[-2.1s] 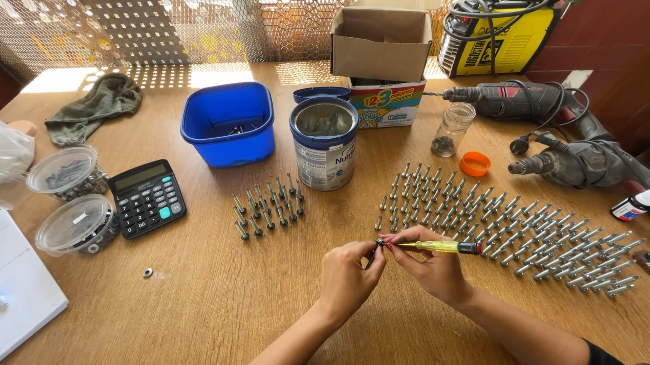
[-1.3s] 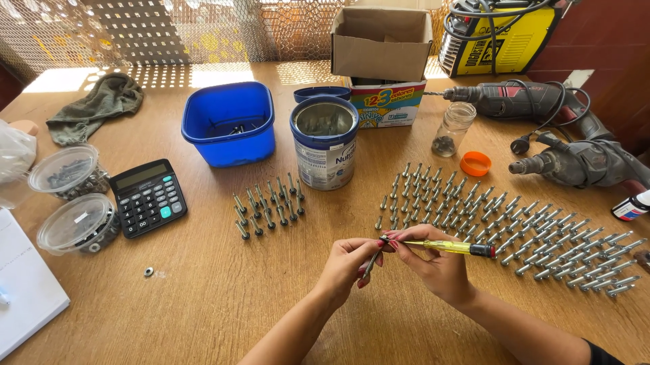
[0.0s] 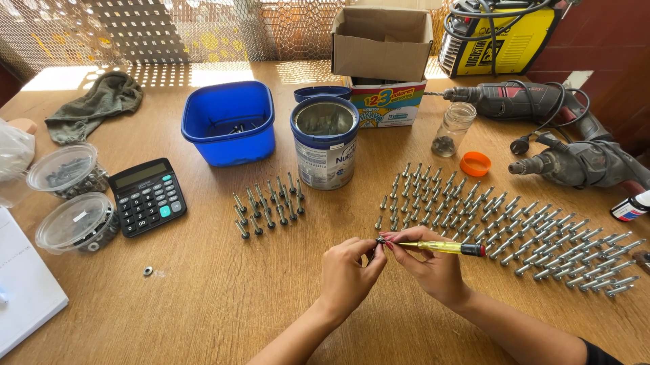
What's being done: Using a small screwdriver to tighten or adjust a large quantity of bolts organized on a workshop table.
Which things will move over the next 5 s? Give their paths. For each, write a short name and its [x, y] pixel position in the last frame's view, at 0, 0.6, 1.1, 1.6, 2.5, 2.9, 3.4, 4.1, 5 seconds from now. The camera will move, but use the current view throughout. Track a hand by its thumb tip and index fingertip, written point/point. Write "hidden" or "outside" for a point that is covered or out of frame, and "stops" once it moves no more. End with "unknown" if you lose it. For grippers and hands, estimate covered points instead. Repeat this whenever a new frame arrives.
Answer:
left hand: [383, 248]/[383, 249] [380, 249]/[376, 256] [382, 242]/[392, 251] [384, 244]/[390, 252] [383, 243]/[393, 252] [387, 245]/[393, 249] [390, 247]/[393, 250] [389, 249]/[393, 250] [393, 251]/[398, 247]

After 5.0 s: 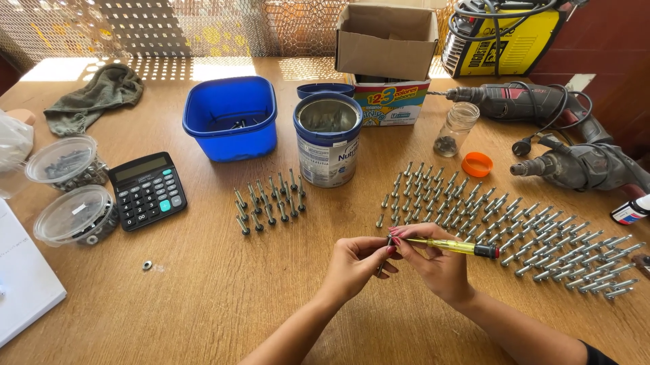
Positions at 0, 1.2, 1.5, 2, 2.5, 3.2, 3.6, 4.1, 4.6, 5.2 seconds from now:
left hand: [395, 250]/[399, 245] [389, 248]/[392, 239] [388, 244]/[400, 248] [391, 246]/[397, 240] [389, 245]/[397, 233] [388, 243]/[393, 234] [388, 245]/[393, 231] stops

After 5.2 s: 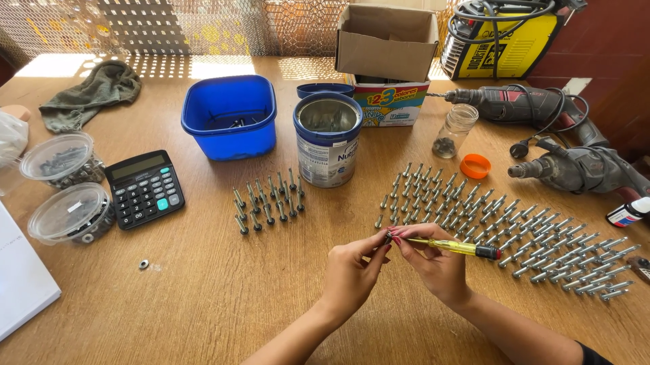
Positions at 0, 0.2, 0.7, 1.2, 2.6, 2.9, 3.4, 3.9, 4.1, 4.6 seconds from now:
small yellow screwdriver: [450, 245] [450, 246] [448, 246] [448, 246] [419, 260] [415, 263] [417, 266] [416, 267] [423, 258] [452, 238]
long steel bolt with washer: [383, 244] [383, 246] [382, 246] [380, 256] [368, 235] [377, 240] [376, 242] [376, 239] [374, 240] [377, 250]
left hand: [389, 248]/[391, 229] [390, 247]/[390, 232] [389, 248]/[390, 233] [388, 245]/[394, 237] [371, 229]/[370, 225] [377, 233]/[380, 229] [382, 236]/[382, 231] [378, 233]/[381, 228] [374, 230]/[379, 228] [377, 235]/[386, 236]
right hand: [400, 246]/[402, 237] [401, 246]/[403, 236] [399, 246]/[402, 237] [399, 245]/[402, 236] [383, 250]/[371, 241] [378, 256]/[367, 247] [377, 261]/[368, 256] [375, 259]/[372, 255] [387, 245]/[376, 240] [408, 234]/[395, 218]

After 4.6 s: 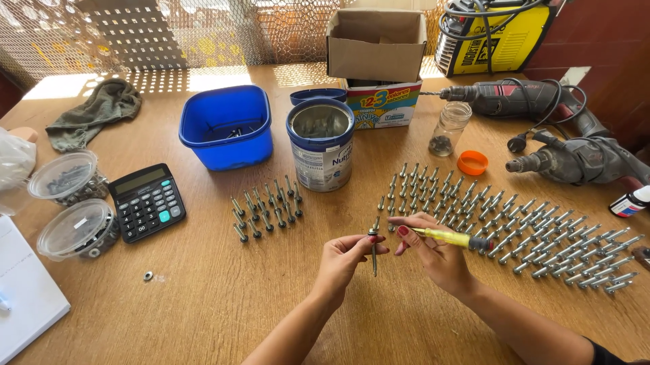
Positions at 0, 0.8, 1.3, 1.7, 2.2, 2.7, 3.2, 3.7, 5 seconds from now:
small yellow screwdriver: [447, 237] [437, 226] [437, 231] stops
left hand: [373, 237]/[383, 238] [377, 242]/[392, 254] [377, 245]/[392, 257] [377, 245]/[392, 254] [378, 244]/[393, 253] [382, 246]/[392, 253] [380, 246]/[395, 255] [382, 245]/[397, 254] [385, 249]/[398, 257]
right hand: [403, 235]/[390, 220] [396, 245]/[389, 237] stops

